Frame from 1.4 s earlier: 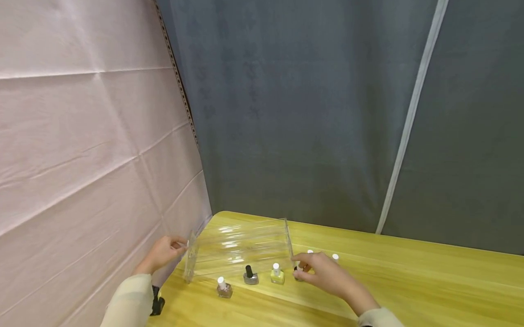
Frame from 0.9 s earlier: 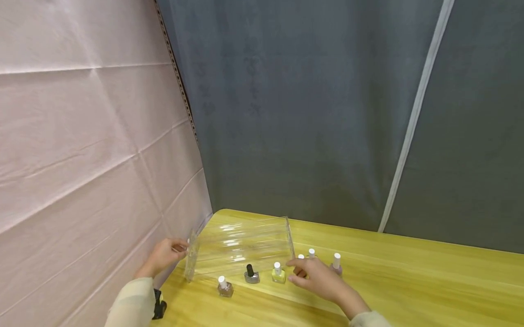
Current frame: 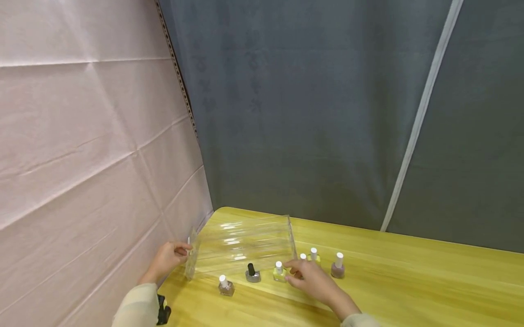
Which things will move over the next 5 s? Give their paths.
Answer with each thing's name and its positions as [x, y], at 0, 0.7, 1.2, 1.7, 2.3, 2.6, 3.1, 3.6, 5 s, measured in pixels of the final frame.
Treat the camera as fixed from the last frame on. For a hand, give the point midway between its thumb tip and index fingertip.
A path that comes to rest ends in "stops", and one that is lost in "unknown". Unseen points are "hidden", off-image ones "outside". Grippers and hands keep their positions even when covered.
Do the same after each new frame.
yellow nail polish bottle with white cap: [279, 272] [279, 272] [279, 272] [279, 272] [278, 271] [276, 268] [274, 262] [269, 251] [264, 236]
right hand: [283, 276] [284, 278] [282, 276] [281, 276] [280, 276] [279, 272] [277, 265] [271, 255] [266, 240]

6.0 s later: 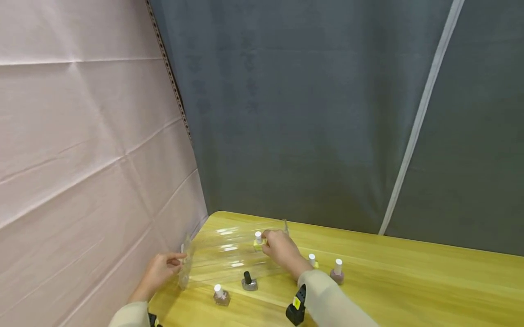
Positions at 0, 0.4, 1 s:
right hand: [261, 244] [259, 241] [252, 238]

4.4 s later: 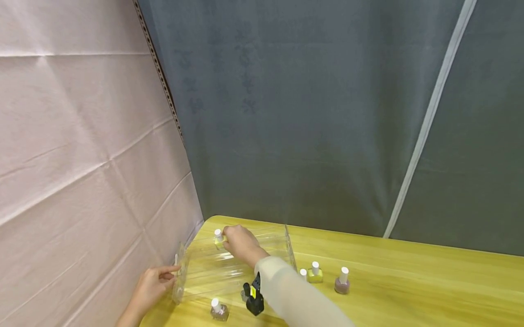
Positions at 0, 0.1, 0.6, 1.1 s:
yellow nail polish bottle with white cap: [219, 239] [219, 239] [213, 238] [208, 239]
right hand: [223, 242] [222, 242] [217, 241] [211, 242]

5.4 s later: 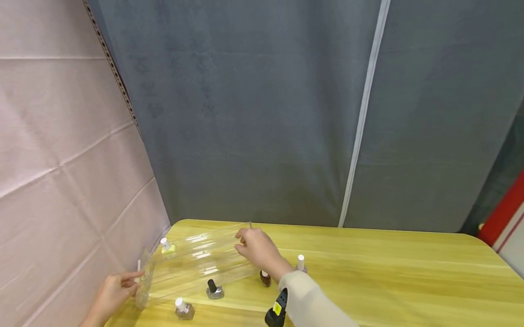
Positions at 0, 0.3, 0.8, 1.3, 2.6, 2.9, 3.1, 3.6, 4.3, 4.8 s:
right hand: [233, 245] [240, 248] [252, 253] [261, 259] [265, 278] stops

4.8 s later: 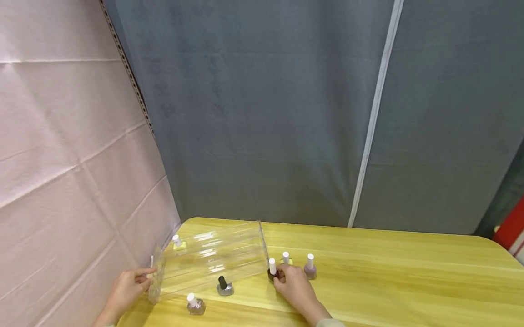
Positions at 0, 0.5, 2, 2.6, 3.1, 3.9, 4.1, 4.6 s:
dark red nail polish bottle with white cap: [273, 271] [272, 267] [255, 251] [249, 244] [244, 236] [237, 232] [232, 230] [229, 229]
right hand: [275, 279] [274, 276] [256, 259] [250, 251] [244, 243] [238, 238] [233, 237] [229, 236]

